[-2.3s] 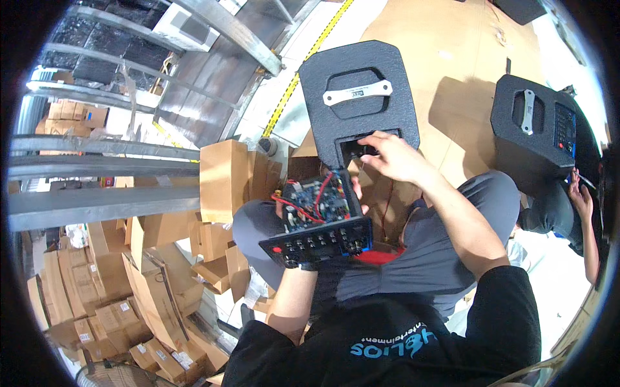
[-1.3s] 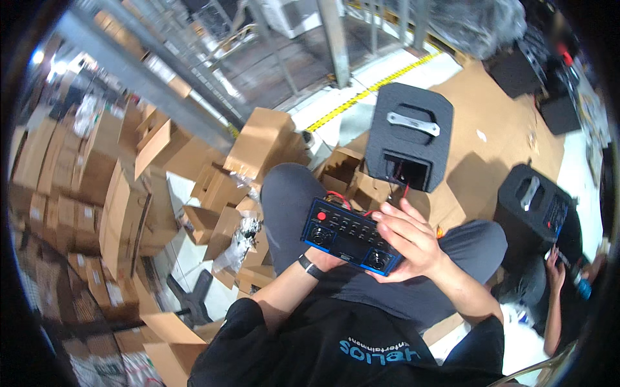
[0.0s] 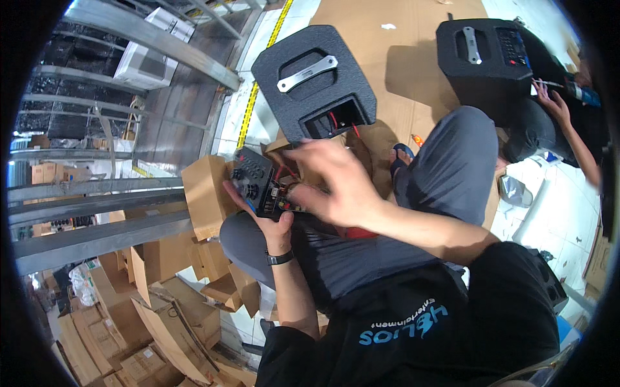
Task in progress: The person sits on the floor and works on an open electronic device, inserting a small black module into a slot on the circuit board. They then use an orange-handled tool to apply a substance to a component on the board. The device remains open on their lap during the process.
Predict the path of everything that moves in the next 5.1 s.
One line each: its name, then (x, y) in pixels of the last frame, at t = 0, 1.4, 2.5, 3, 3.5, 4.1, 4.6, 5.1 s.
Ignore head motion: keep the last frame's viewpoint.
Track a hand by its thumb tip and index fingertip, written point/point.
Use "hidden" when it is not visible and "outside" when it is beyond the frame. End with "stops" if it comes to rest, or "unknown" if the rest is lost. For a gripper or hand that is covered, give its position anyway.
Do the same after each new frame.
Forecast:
black amplifier module with blue circuit board: (271, 190) (352, 198) (361, 196) (364, 193) (365, 191) stops
thin wire with white connector: hidden (330, 138) (336, 153) (341, 156) (341, 153) stops
left hand: (291, 212)/(226, 181) (338, 174)/(313, 185) (348, 169)/(322, 187) (348, 165)/(328, 181) (349, 161)/(326, 177) (347, 159)/(331, 175) stops
right hand: (299, 194)/(298, 157) (335, 136)/(330, 134) (341, 150)/(338, 149) (343, 150)/(342, 151) (346, 146)/(341, 148) (345, 143)/(339, 145) stops

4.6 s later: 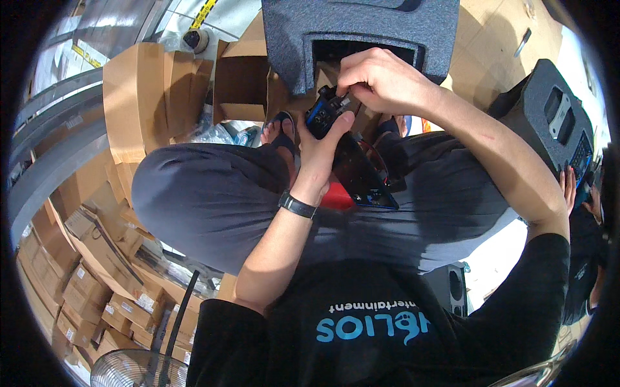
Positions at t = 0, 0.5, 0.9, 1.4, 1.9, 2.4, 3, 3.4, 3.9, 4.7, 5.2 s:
black amplifier module with blue circuit board: (351, 157) (352, 157) (353, 157) (353, 159) (352, 158) (350, 156) (349, 148) (321, 126) (296, 115) (324, 125) (348, 136)
left hand: (348, 117)/(312, 111) (349, 117)/(309, 113) (351, 117)/(308, 112) (354, 119)/(308, 115) (353, 119)/(307, 114) (355, 120)/(296, 108) (342, 118)/(304, 97) (330, 85)/(341, 93) (312, 76)/(334, 84) (316, 88)/(315, 85) (337, 109)/(319, 91)
right hand: (356, 86)/(346, 88) (358, 89)/(346, 91) (359, 90)/(348, 93) (356, 93)/(346, 95) (357, 93)/(344, 95) (355, 89)/(346, 91) (344, 103)/(328, 96) (314, 56)/(312, 47) (305, 41)/(311, 19) (327, 66)/(326, 55) (349, 81)/(343, 72)

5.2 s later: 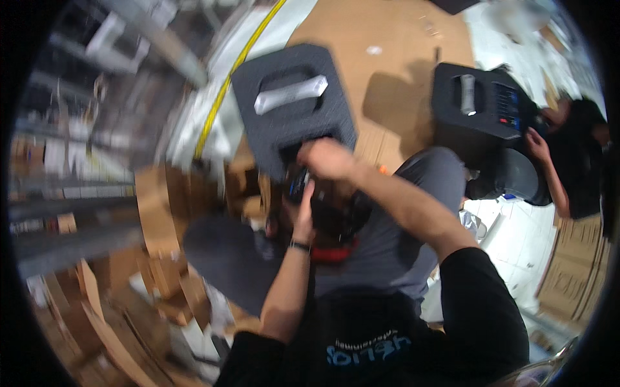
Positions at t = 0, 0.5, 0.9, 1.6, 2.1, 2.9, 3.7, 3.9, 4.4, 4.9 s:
black amplifier module with blue circuit board: (325, 208) (331, 211) (334, 209) (333, 208) (330, 210) (331, 214) (313, 217) (309, 217) (298, 240) (302, 219)
left hand: (308, 190)/(295, 184) (317, 184)/(289, 196) (320, 184)/(288, 193) (320, 184)/(288, 192) (317, 181)/(287, 189) (319, 185)/(289, 193) (306, 188)/(286, 186) (300, 192)/(274, 191) (280, 232)/(249, 208) (235, 185)/(275, 162)
right hand: (310, 168)/(305, 164) (312, 167)/(308, 164) (315, 169)/(309, 168) (317, 168)/(307, 169) (316, 166)/(307, 170) (318, 168)/(308, 170) (302, 173)/(297, 173) (301, 163)/(295, 164) (304, 170)/(296, 150) (364, 156)/(322, 148)

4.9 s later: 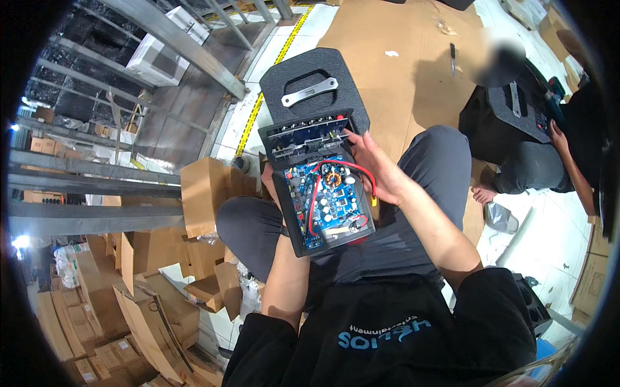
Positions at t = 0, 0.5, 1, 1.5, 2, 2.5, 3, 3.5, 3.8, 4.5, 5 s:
black amplifier module with blue circuit board: (320, 189) (366, 163) (414, 152) (412, 135) (382, 140) (373, 141) (374, 144) (376, 150) (378, 157) (381, 144) (377, 153)
thin wire with white connector: hidden hidden hidden hidden hidden (334, 143) (327, 125) (328, 125) (333, 129) (347, 142) (338, 131)
left hand: (263, 160)/(296, 142) (307, 118)/(353, 104) (358, 167)/(373, 173) (349, 163)/(350, 157) (318, 140)/(319, 142) (329, 146)/(330, 140) (326, 130)/(329, 120) (329, 128)/(330, 120) (332, 130)/(330, 125) (341, 145)/(343, 139) (335, 137)/(335, 129)
right hand: (366, 129)/(337, 131) (423, 84)/(387, 90) (467, 102)/(442, 100) (450, 94)/(442, 90) (403, 89)/(399, 97) (391, 91)/(389, 98) (388, 91)/(387, 101) (386, 87)/(382, 102) (384, 93)/(382, 109) (385, 80)/(385, 97) (381, 88)/(381, 107)

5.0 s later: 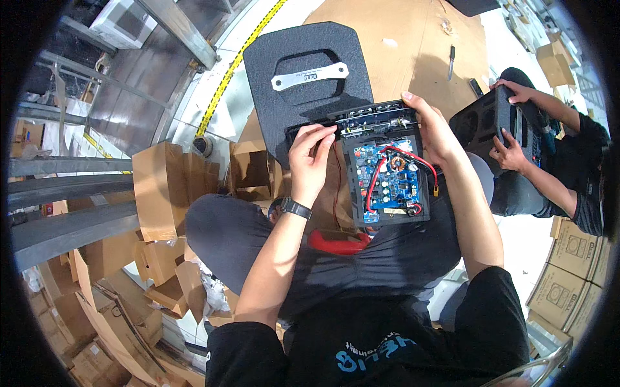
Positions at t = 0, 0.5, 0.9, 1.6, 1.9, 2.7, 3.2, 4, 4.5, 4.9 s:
black amplifier module with blue circuit board: (382, 166) (383, 171) (386, 174) (386, 175) (386, 171) (376, 154) (376, 153) (373, 148) stops
thin wire with white connector: (336, 131) (340, 142) (343, 144) (344, 143) (341, 138) (333, 126) (331, 126) (329, 125) (327, 125) (325, 130)
left hand: (331, 137)/(332, 127) (335, 145)/(334, 138) (337, 147)/(339, 142) (335, 144)/(337, 139) (339, 139)/(339, 137) (328, 128)/(328, 122) (325, 125)/(322, 121) (327, 126)/(318, 119) (325, 126)/(313, 121) (322, 129)/(304, 118)
right hand: (405, 94)/(392, 111) (399, 100)/(389, 117) (399, 98)/(389, 116) (401, 102)/(391, 121) (406, 102)/(391, 114) (381, 87)/(375, 106) (380, 90)/(375, 108) (375, 95)/(381, 108) (370, 92)/(375, 105) (361, 89)/(370, 106)

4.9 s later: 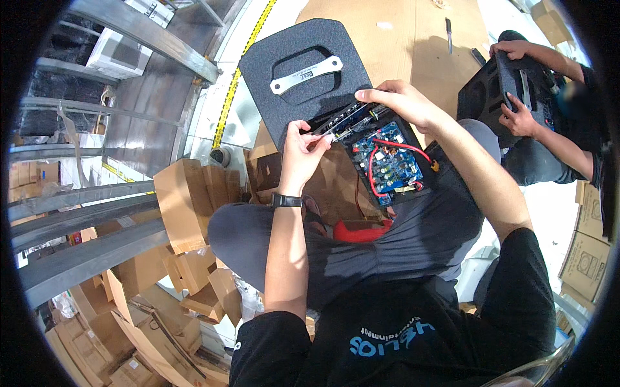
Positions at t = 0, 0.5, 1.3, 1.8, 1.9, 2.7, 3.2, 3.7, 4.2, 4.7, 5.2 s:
black amplifier module with blue circuit board: (383, 153) (386, 142) (387, 142) (386, 140) (388, 140) (377, 139) (373, 143) (372, 144) (372, 143) (368, 148) (367, 140)
thin wire with white connector: (331, 137) (332, 136) (334, 145) (331, 153) (333, 156) (336, 159) (338, 157) (332, 158) (332, 158) (331, 154) (334, 152)
left hand: (329, 138)/(310, 128) (329, 138)/(310, 128) (330, 149)/(318, 146) (327, 160)/(323, 154) (332, 164)/(327, 158) (333, 165)/(327, 161) (335, 163)/(327, 160) (333, 164)/(327, 158) (330, 163)/(324, 160) (332, 162)/(327, 155) (331, 159)/(323, 152)
right hand: (358, 96)/(373, 108) (345, 91)/(363, 101) (344, 85)/(351, 99) (341, 89)/(347, 97) (342, 91)/(353, 93) (356, 88)/(363, 90) (361, 88)/(367, 92) (357, 92)/(359, 86) (360, 94)/(364, 86) (372, 133)/(376, 117) (351, 160)/(344, 149)

